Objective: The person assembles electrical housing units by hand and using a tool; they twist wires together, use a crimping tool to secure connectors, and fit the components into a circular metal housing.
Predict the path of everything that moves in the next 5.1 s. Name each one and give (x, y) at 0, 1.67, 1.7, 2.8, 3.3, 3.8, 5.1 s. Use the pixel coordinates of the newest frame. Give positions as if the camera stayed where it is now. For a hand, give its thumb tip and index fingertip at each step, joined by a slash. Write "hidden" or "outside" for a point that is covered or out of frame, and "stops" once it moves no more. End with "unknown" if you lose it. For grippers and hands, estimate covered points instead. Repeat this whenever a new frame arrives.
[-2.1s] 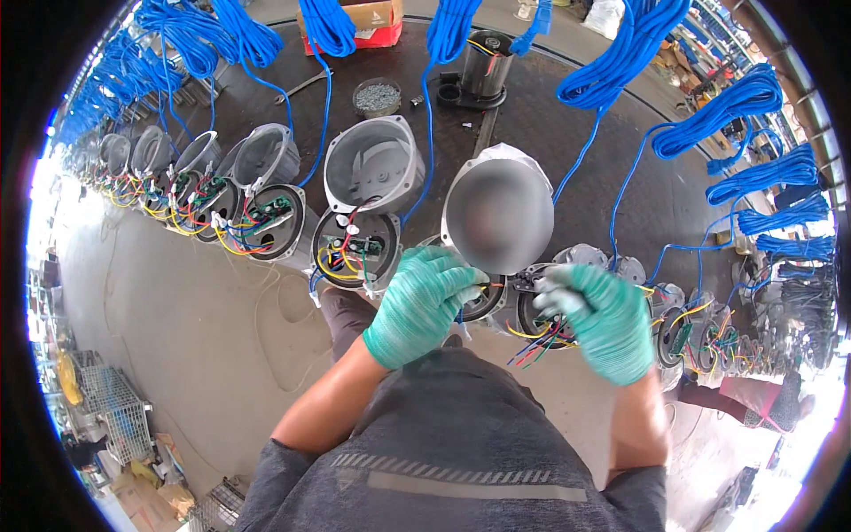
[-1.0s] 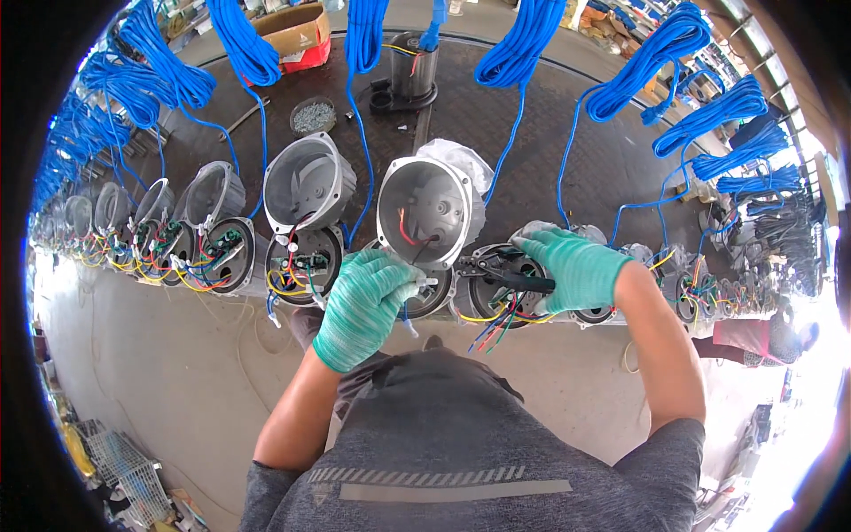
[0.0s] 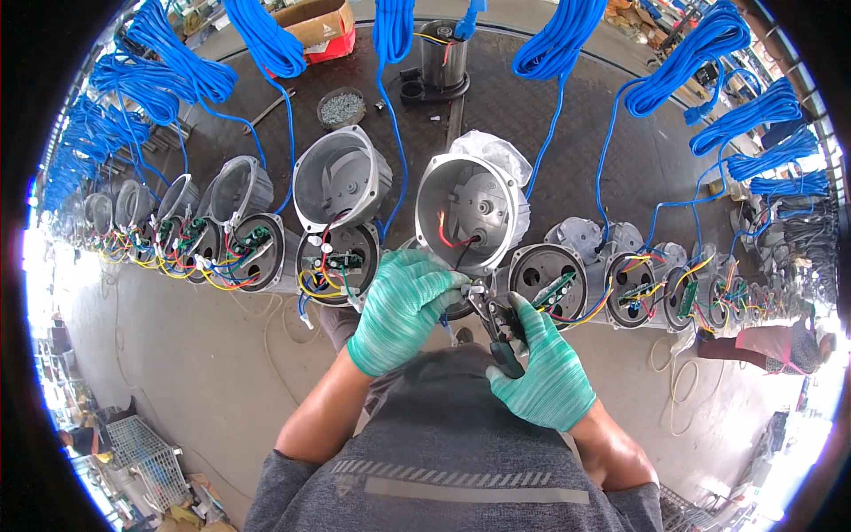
gray round metal housing cover: (469, 210) (469, 210) (475, 218) (446, 193) (442, 184) (441, 176) (467, 197)
black crimping tool: (500, 330) (591, 293) stops
red lead wires: (443, 230) hidden hidden (449, 220) (418, 173) (427, 160) (426, 171)
left hand: (456, 299)/(461, 280) (461, 299)/(460, 288) (462, 297)/(460, 286) (435, 230)/(442, 216) (425, 188)/(421, 172) (425, 179)/(417, 163) (433, 181)/(428, 164)
right hand: (495, 369)/(519, 298) (525, 236)/(536, 186) (518, 223)/(531, 179) (483, 193)/(483, 146) (495, 223)/(515, 199) (427, 260)/(425, 252) (455, 270)/(468, 259)

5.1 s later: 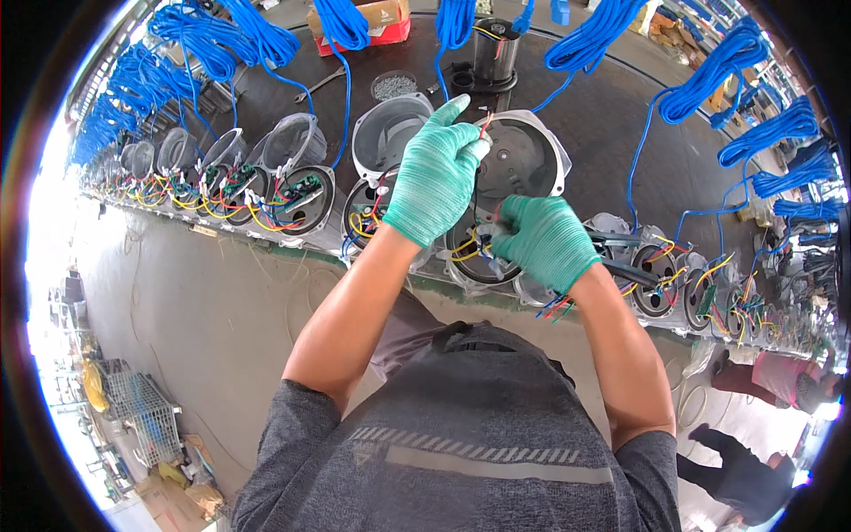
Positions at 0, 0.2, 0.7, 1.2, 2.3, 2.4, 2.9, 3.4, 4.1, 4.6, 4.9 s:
gray round metal housing cover: (515, 162) (516, 172) (514, 175) (512, 171) (518, 179) (520, 180) stops
red lead wires: (485, 128) (495, 140) (498, 213) (494, 222) (496, 228) stops
left hand: (485, 147)/(481, 133) (487, 156)/(485, 128) (477, 220)/(478, 206) (482, 231)/(486, 218) (492, 243)/(496, 221) stops
right hand: (495, 232)/(507, 227) (513, 232)/(515, 231) (527, 253)/(524, 247) (522, 238)/(504, 221) (508, 228)/(516, 223) (508, 232)/(518, 228) (528, 224)/(522, 207) (504, 241)/(497, 250) (513, 222)/(511, 250) (514, 253)/(512, 240) (511, 235)/(519, 241)

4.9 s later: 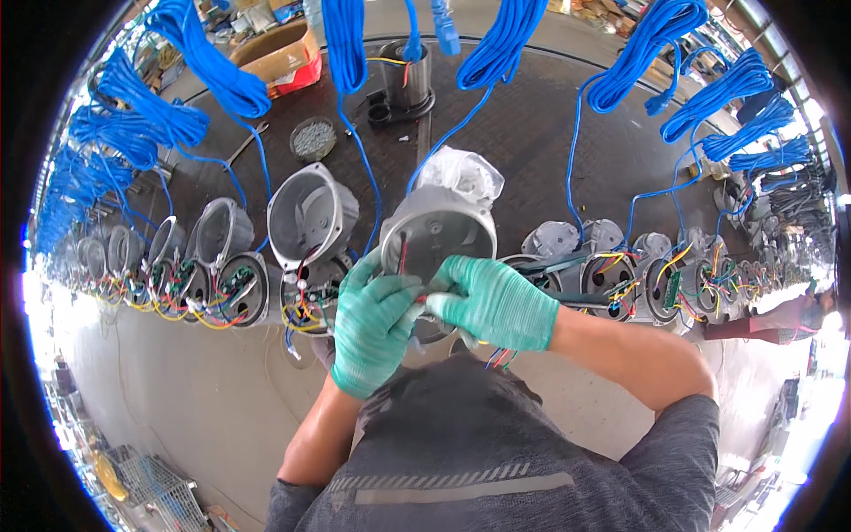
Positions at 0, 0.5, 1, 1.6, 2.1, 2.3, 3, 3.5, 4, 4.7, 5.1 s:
gray round metal housing cover: (439, 237) (434, 248) (436, 248) (436, 247) (434, 245) (426, 246) (436, 242) (437, 248) (422, 250) (422, 239) (426, 237)
black crimping tool: (558, 282) (558, 282) (558, 282) (558, 282) (558, 282) (558, 282) (558, 282) (531, 285) (532, 290) (474, 316) (472, 312)
left hand: (421, 305)/(419, 290) (419, 323)/(419, 310) (424, 317)/(425, 308) (426, 313)/(427, 301) (426, 300)/(422, 288) (418, 299)/(416, 284) (430, 302)/(425, 286) (421, 296)/(424, 286) (415, 298)/(417, 286) (421, 305)/(420, 286) (421, 306)/(424, 289)
right hand: (431, 305)/(443, 305) (482, 188)/(471, 187) (463, 194)/(467, 191) (462, 185)/(467, 184) (497, 162)/(500, 163) (500, 211)/(492, 196) (430, 300)/(435, 284) (561, 306)/(540, 252) (562, 303)/(532, 248) (491, 345)/(492, 299) (491, 340)/(488, 297)

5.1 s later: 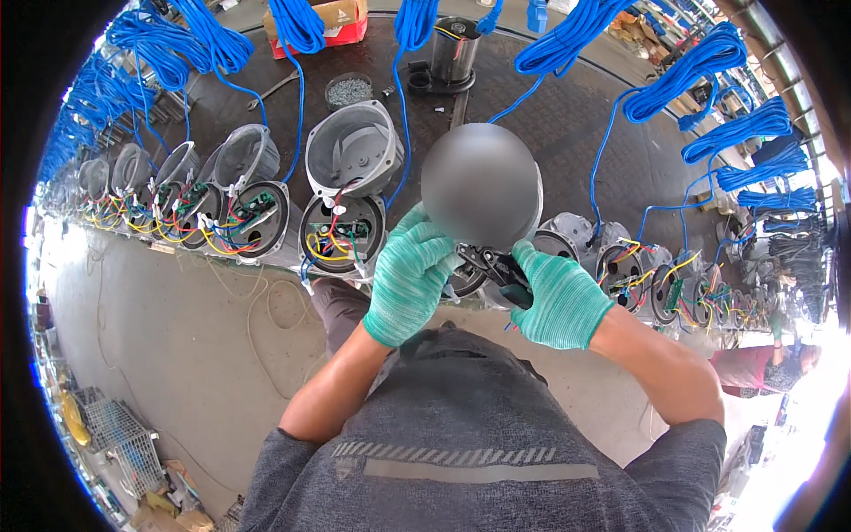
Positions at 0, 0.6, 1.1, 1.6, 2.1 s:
gray round metal housing cover: (481, 188) (459, 171) (470, 165) (464, 174) (464, 174)
black crimping tool: (503, 274) (588, 195) (728, 268) (644, 263) (631, 277)
red lead wires: (452, 254) hidden hidden (449, 202) (449, 202)
white crimp connector: (460, 249) (443, 230) (428, 216) (442, 215) (442, 215)
left hand: (454, 259)/(463, 241) (442, 234)/(441, 220) (439, 219)/(423, 185) (394, 263)/(388, 224) (382, 297)/(371, 261)
right hand: (515, 306)/(518, 263) (595, 240)/(586, 165) (699, 281)/(729, 241) (645, 292)/(647, 247) (632, 299)/(629, 250)

